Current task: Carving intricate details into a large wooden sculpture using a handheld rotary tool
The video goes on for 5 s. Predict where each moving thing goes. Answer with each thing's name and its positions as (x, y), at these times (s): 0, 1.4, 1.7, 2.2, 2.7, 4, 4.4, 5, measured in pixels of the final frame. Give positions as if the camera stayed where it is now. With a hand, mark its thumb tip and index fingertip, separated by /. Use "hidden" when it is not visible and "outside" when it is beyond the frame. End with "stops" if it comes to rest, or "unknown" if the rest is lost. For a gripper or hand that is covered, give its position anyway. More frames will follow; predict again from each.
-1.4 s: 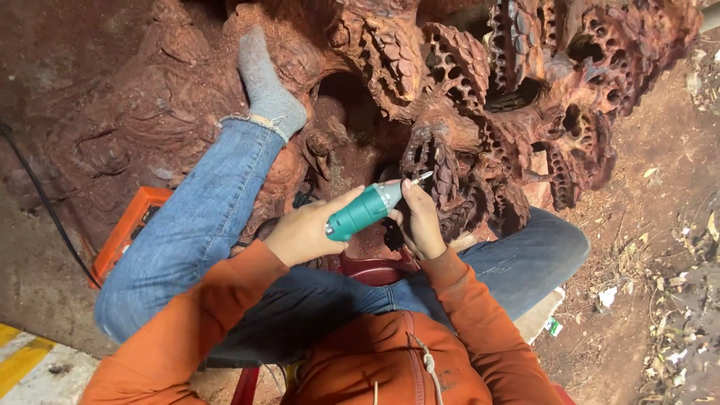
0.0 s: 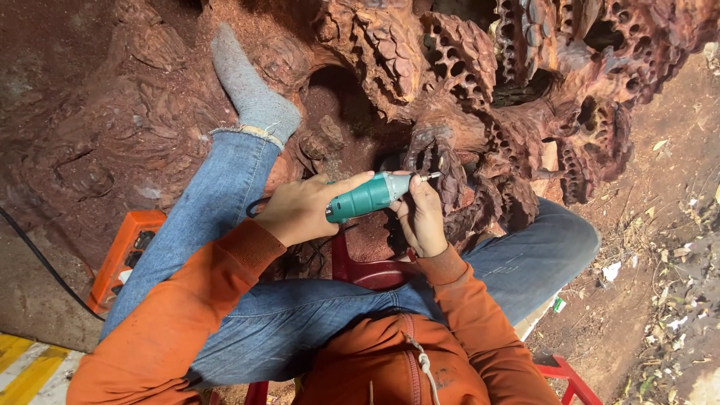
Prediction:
teal rotary carving tool: (369, 197) (388, 225) (385, 226) (381, 227) (380, 218) (350, 188) (350, 184) (351, 216)
left hand: (330, 223)/(368, 170) (397, 275)/(376, 202) (389, 271)/(369, 198) (388, 266)/(371, 194) (385, 262)/(370, 190) (328, 218)/(348, 169) (327, 216)/(347, 167) (344, 250)/(345, 190)
right hand: (418, 176)/(397, 170) (401, 169)/(395, 193) (405, 166)/(391, 180) (404, 162)/(387, 179) (404, 161)/(393, 179) (392, 160)/(380, 162) (393, 160)/(381, 156) (383, 177)/(374, 187)

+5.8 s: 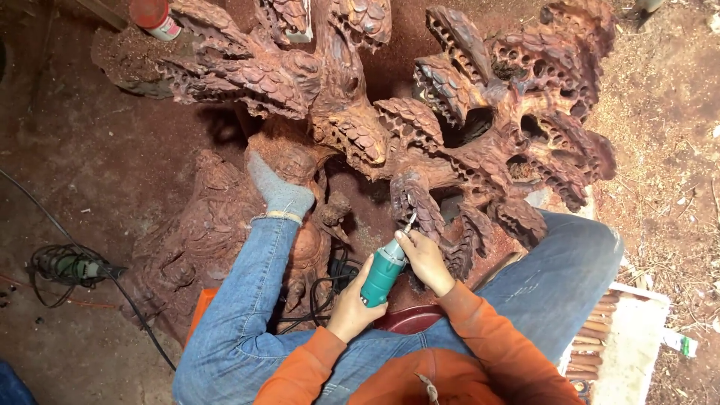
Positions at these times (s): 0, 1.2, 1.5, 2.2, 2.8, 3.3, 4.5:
teal rotary carving tool: (382, 276) (382, 276) (381, 275) (380, 277) (379, 277) (376, 300) (382, 290)
left hand: (383, 307)/(371, 255) (382, 310)/(370, 257) (382, 308)/(368, 257) (380, 310)/(368, 258) (379, 310)/(368, 258) (385, 339)/(365, 280) (387, 326)/(373, 266)
right hand: (400, 235)/(401, 249) (399, 234)/(397, 248) (397, 234)/(396, 248) (396, 236)/(394, 249) (396, 236)/(395, 250) (388, 249)/(391, 265) (398, 233)/(383, 252)

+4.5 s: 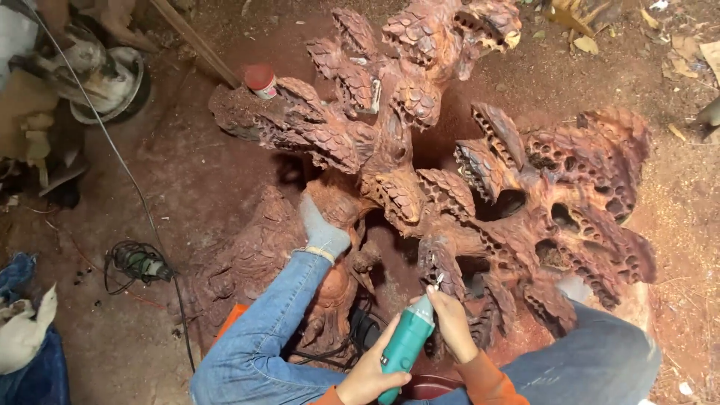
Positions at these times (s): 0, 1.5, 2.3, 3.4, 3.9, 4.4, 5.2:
teal rotary carving tool: (406, 342) (405, 354) (403, 359) (410, 365) (412, 367) (407, 362) (406, 359)
left hand: (404, 379)/(401, 316) (407, 390)/(399, 327) (402, 394)/(399, 330) (411, 401)/(404, 336) (409, 404)/(406, 337) (406, 400)/(400, 338) (406, 396)/(400, 335)
right hand: (432, 289)/(414, 305) (428, 297)/(411, 312) (431, 304)/(413, 316) (434, 308)/(417, 319) (438, 313)/(420, 323) (430, 312)/(416, 322) (431, 309)/(415, 319)

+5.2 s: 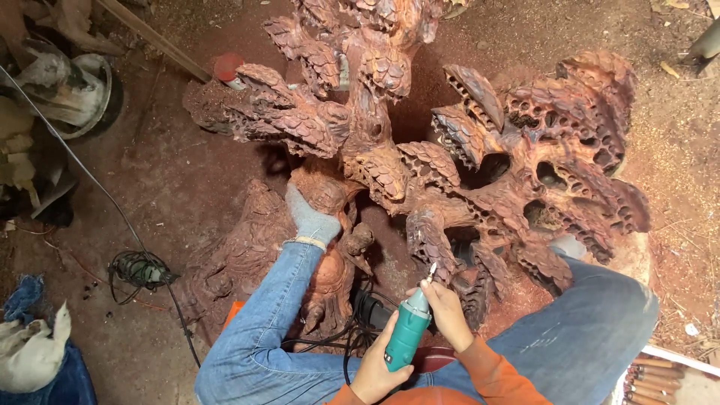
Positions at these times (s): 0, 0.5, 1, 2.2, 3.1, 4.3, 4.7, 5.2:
teal rotary carving tool: (406, 334) (409, 339) (407, 335) (409, 331) (405, 322) stops
left hand: (409, 370)/(397, 312) (411, 378)/(399, 321) (411, 372)/(398, 316) (411, 367)/(401, 310) (405, 354)/(399, 305) (410, 351)/(397, 296) stops
right hand: (425, 283)/(411, 294) (426, 291)/(413, 300) (424, 286)/(412, 296) (426, 280)/(412, 291) (419, 275)/(411, 289) (427, 266)/(414, 279) stops

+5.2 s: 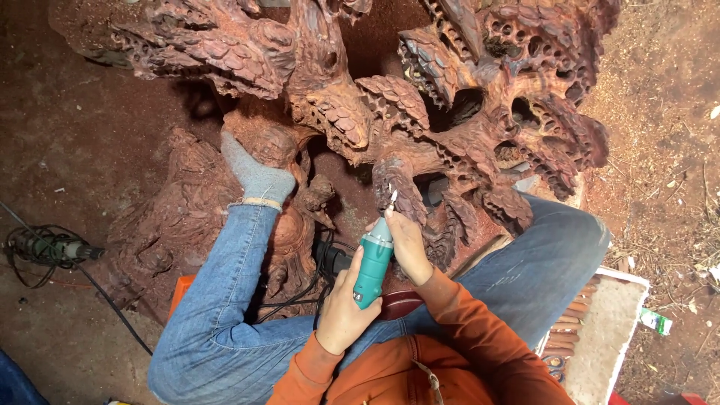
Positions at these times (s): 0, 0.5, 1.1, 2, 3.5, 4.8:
teal rotary carving tool: (372, 267) (371, 265) (371, 260) (368, 260) (365, 289) (370, 296)
left hand: (377, 301)/(359, 247) (374, 299)/(360, 243) (376, 296)/(359, 239) (367, 299)/(359, 237) (370, 325)/(352, 274) (374, 348)/(355, 278)
right hand: (389, 211)/(372, 227) (392, 208)/(372, 223) (391, 203)/(372, 219) (394, 207)/(383, 225) (379, 240)/(376, 257) (386, 237)/(375, 253)

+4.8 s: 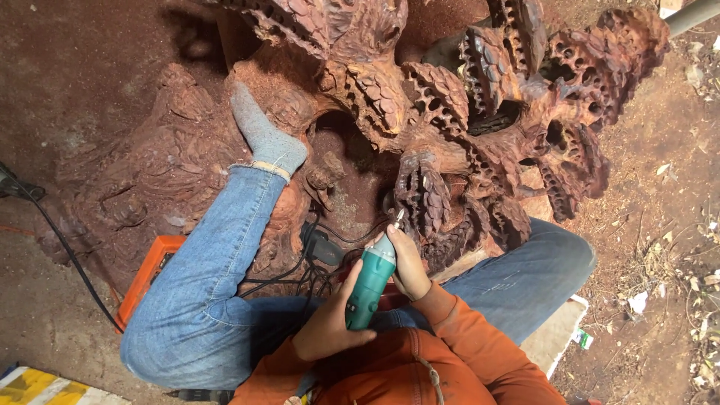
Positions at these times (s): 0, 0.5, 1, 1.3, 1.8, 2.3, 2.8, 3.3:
teal rotary carving tool: (371, 285) (389, 299) (396, 302) (440, 299) (604, 357) (666, 321) (559, 247) (530, 225)
left hand: (372, 338)/(360, 264) (373, 357)/(388, 298) (380, 340)/(391, 303) (402, 343)/(429, 307) (437, 331)/(457, 308) (452, 300)/(469, 279) (412, 267)/(430, 232) (385, 89)/(385, 85)
right hand: (394, 228)/(379, 242) (412, 237)/(396, 249) (424, 241)/(406, 250) (487, 268)/(462, 250) (673, 373)/(668, 346) outside/(710, 339) (593, 244)/(590, 247) (559, 224)/(553, 230)

